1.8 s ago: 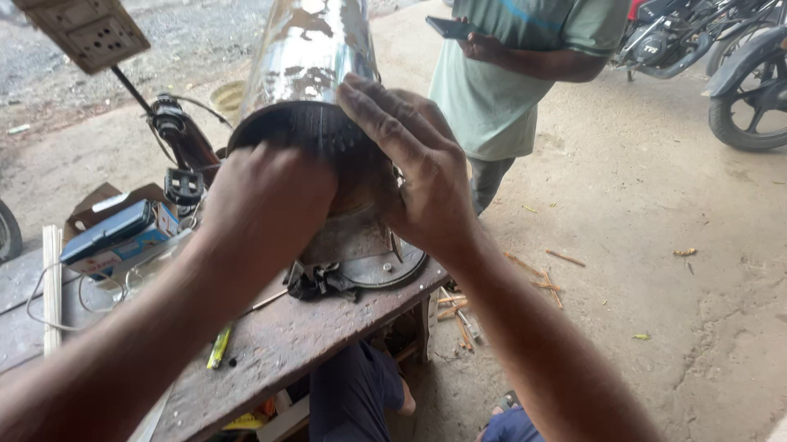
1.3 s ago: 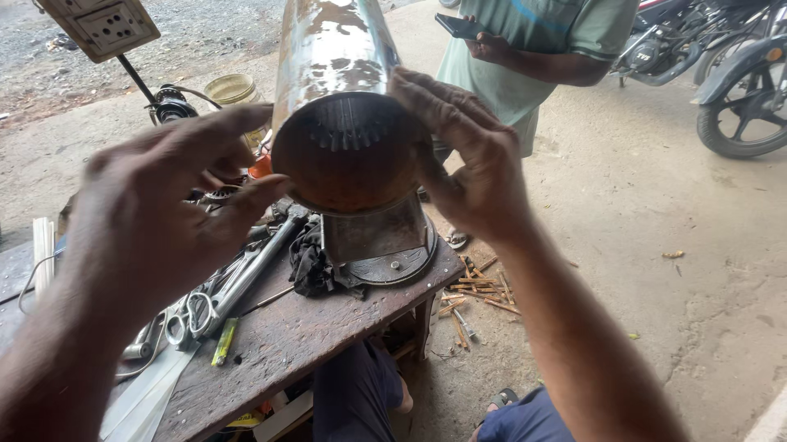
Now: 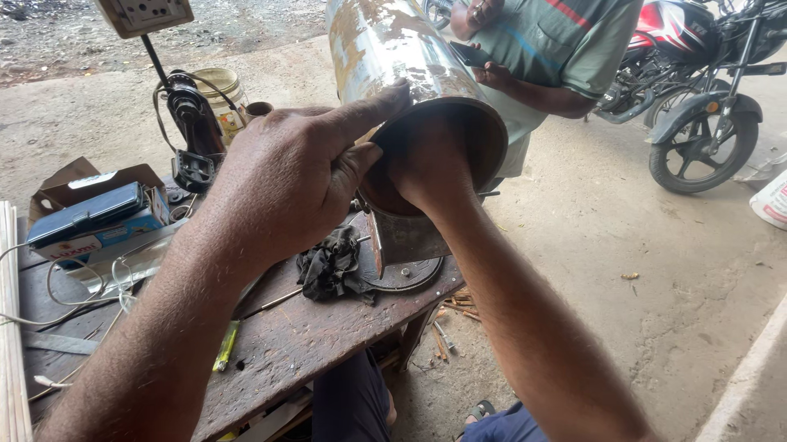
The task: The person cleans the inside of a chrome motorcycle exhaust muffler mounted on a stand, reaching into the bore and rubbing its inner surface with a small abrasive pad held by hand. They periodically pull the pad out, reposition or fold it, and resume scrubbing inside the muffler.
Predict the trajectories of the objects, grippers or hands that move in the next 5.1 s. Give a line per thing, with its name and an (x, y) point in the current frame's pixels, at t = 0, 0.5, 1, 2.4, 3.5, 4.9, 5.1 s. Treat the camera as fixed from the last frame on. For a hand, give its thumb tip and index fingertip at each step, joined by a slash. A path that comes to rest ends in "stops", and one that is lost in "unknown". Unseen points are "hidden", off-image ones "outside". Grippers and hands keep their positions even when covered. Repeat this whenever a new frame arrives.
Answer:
chrome exhaust muffler: (412, 96) (410, 96) (414, 99) (390, 93) stops
left hand: (378, 151)/(404, 87) (373, 153)/(400, 88) (363, 159)/(383, 90) (334, 151)/(330, 153) (338, 146)/(335, 158) (345, 161)/(348, 154) (356, 186)/(358, 171)
right hand: (394, 152)/(391, 130) (375, 144)/(378, 133) (439, 201)/(436, 190) (396, 192)/(446, 121) (395, 206)/(445, 122) (399, 195)/(445, 124) (400, 198)/(444, 125)

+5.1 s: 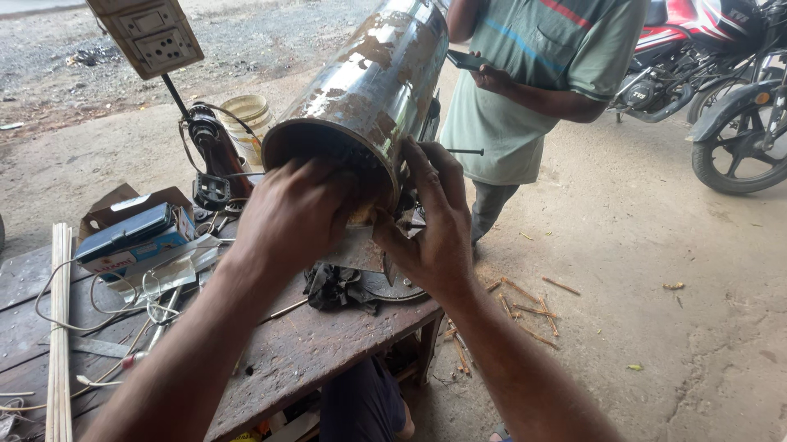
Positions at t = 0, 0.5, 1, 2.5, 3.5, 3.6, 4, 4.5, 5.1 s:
chrome exhaust muffler: (360, 108) (352, 110) (354, 110) (391, 126) (394, 121) stops
left hand: (342, 200)/(345, 186) (320, 246)/(295, 215) (396, 255)/(301, 200) (359, 211)/(327, 143) (391, 209)/(403, 117) stops
right hand: (377, 210)/(412, 139) (376, 209)/(406, 137) (416, 223)/(431, 156) (464, 265)/(468, 257) (426, 174)/(413, 154) (426, 176)/(409, 164) (426, 173)/(416, 155) (413, 167)/(413, 146) (402, 167)/(408, 144)

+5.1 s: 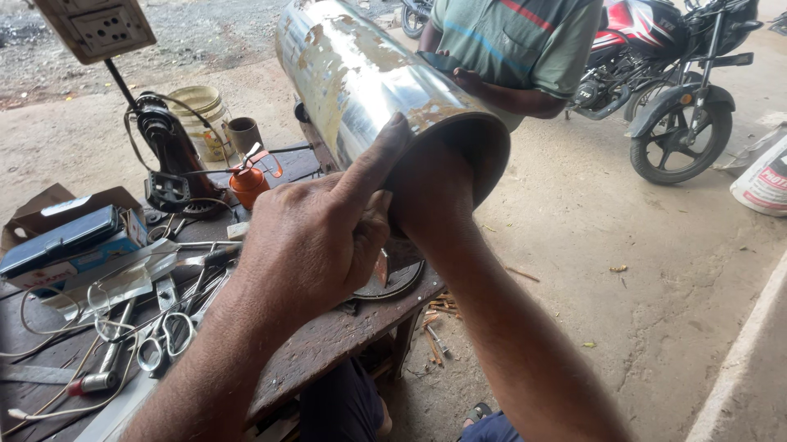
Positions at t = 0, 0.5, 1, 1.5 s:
chrome exhaust muffler: (389, 110) (398, 117) (408, 113) (396, 108)
left hand: (380, 209)/(394, 115) (359, 206)/(368, 124) (382, 196)/(390, 119) (391, 198)/(401, 116)
right hand: (382, 162)/(389, 138) (478, 248)/(486, 240) (466, 243)/(472, 232) (416, 169)/(409, 157)

